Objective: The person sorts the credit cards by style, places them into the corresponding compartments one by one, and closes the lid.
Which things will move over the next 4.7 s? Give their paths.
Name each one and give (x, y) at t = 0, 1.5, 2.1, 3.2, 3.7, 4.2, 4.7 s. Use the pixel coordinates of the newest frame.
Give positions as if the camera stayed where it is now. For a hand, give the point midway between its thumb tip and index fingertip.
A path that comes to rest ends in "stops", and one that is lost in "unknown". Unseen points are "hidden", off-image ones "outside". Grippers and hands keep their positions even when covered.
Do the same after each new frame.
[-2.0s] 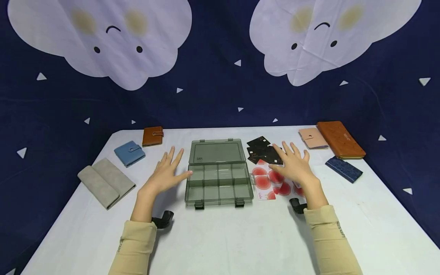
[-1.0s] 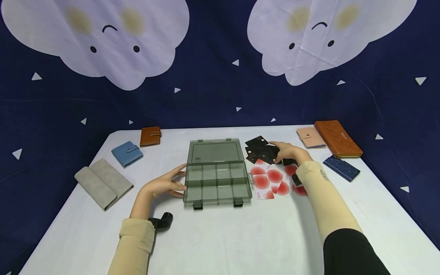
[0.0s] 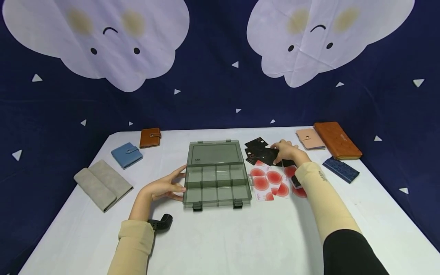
black credit card: (267, 156) (226, 154) (201, 172) (201, 179) stops
right hand: (274, 155) (231, 143) (209, 166) (220, 157) (256, 149) (260, 155) (262, 154)

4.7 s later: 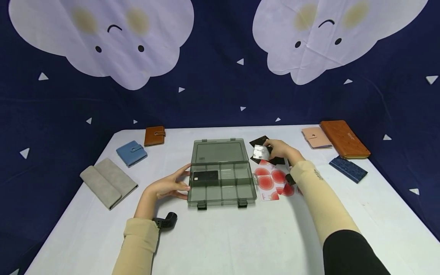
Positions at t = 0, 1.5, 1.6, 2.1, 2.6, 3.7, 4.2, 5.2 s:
black credit card: (262, 153) (234, 173) stops
black credit card: (260, 158) (260, 158) (260, 158) (260, 158) (260, 156) (262, 148) (233, 142) (207, 173)
right hand: (267, 153) (238, 169) (237, 169) (240, 167) (261, 154) (265, 143) (239, 141) (214, 168)

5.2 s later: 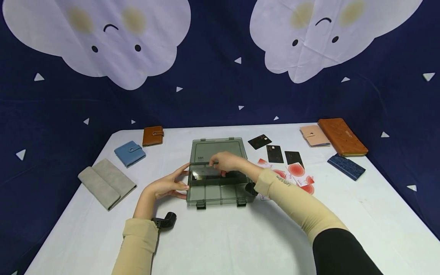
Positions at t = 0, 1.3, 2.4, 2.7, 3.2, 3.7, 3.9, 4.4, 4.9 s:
black credit card: (259, 141) (259, 141) (259, 146) (259, 147) (259, 145) (255, 139) (252, 136) (235, 153) (234, 170)
right hand: (212, 167) (241, 140) (260, 147) (262, 146) (263, 147) (260, 138) (256, 136) (240, 148) (235, 164)

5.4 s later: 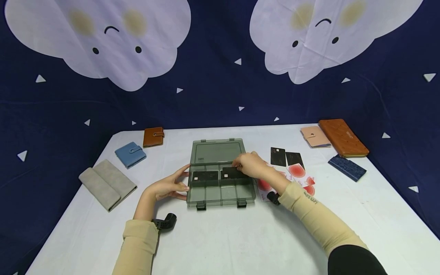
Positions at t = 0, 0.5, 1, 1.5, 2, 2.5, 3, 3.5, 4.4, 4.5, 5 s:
black credit card: (278, 157) (278, 157) (273, 151) (264, 151) (265, 150) (249, 140) (217, 162) (208, 176) stops
right hand: (236, 168) (248, 155) (266, 163) (270, 153) (271, 152) (256, 140) (226, 155) (218, 170) (231, 158) (242, 154) (289, 156)

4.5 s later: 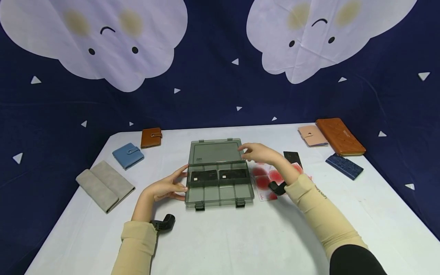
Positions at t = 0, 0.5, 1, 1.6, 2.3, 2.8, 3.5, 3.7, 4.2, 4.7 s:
black credit card: (292, 158) (290, 158) (288, 157) (278, 150) (250, 151) (236, 159) (231, 173) stops
right hand: (240, 154) (286, 156) (292, 157) (283, 148) (252, 141) (234, 146) (223, 169) (225, 169) (231, 169) (264, 175)

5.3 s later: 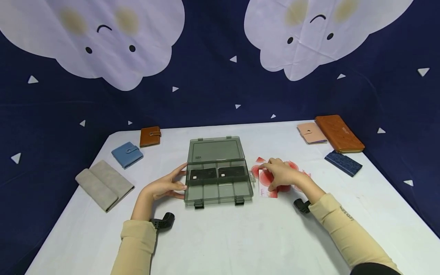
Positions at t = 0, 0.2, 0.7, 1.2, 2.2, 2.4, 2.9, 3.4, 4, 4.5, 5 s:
red and white credit card: (267, 183) (270, 181) (262, 163) (226, 175) (206, 193) stops
red and white credit card: (273, 179) (273, 179) (273, 179) (273, 179) (273, 179) (273, 179) (273, 179) (273, 179) (274, 178) (269, 165) (245, 172)
right hand: (265, 180) (270, 174) (266, 153) (233, 167) (215, 189) (214, 190) (215, 189) (252, 162) (272, 173) (273, 156) (250, 163)

